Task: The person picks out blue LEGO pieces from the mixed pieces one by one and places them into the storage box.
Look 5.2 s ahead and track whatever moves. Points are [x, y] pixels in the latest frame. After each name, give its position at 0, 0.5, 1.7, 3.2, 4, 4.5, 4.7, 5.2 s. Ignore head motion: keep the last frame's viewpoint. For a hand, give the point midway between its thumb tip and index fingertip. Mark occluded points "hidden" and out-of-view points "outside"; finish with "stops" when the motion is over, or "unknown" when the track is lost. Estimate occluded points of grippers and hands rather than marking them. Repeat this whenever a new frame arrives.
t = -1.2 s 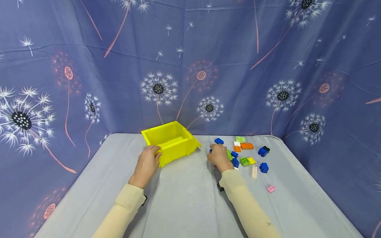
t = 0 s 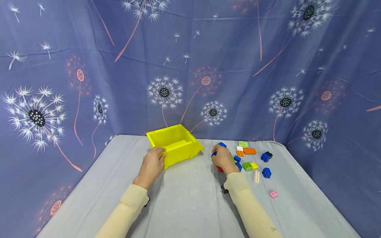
blue LEGO brick: [214, 154] [215, 148] [198, 133] [170, 138] hidden hidden hidden hidden
right hand: [217, 156] [217, 148] [199, 132] [170, 140] [177, 133] [203, 124] [212, 128] [222, 143]

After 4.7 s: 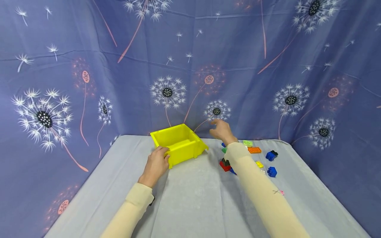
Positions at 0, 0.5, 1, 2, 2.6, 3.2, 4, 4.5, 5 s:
blue LEGO brick: [224, 145] [224, 145] hidden hidden [210, 124] [192, 122] [175, 134] hidden hidden
right hand: [215, 127] [225, 142] [227, 145] [228, 139] [215, 127] [194, 124] [178, 135] stops

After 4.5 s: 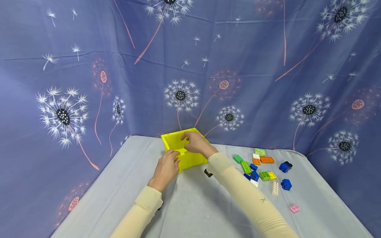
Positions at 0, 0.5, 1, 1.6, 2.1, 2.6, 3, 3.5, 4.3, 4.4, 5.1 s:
small blue LEGO brick: [254, 167] [254, 167] [254, 167] [254, 167] [254, 167] [254, 167] [251, 167] [250, 152] [239, 140] [238, 139] [227, 137]
right hand: [187, 144] [189, 142] [207, 131] [248, 131] [253, 156] [258, 167] [258, 170] [253, 154] [242, 141] [241, 140] [230, 138]

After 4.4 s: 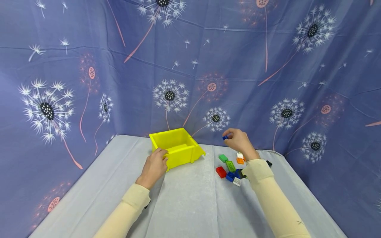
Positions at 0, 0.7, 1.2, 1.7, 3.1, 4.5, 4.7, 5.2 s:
small blue LEGO brick: [225, 138] [215, 136] [210, 134] [204, 133] [183, 137] hidden hidden hidden
right hand: [227, 139] [217, 137] [212, 135] [206, 134] [185, 139] [185, 141] [187, 140] [198, 137]

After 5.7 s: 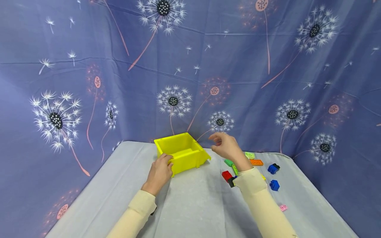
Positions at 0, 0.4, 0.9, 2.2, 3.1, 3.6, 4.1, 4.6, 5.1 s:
blue LEGO brick: [245, 178] [245, 178] [245, 178] [248, 179] [249, 176] [247, 167] [245, 155] [234, 153] [222, 150]
right hand: [214, 144] [226, 148] [238, 152] [251, 177] [254, 173] [252, 168] [247, 156] [237, 153] [223, 151]

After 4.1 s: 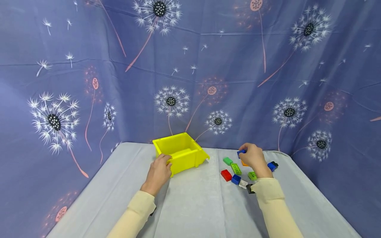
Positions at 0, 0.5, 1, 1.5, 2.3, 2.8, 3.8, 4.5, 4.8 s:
blue LEGO brick: [242, 153] [231, 151] [218, 149] [199, 141] [182, 140] hidden hidden hidden hidden
right hand: [244, 154] [234, 151] [220, 149] [200, 141] [183, 141] [179, 143] [184, 142] [197, 144] [204, 149]

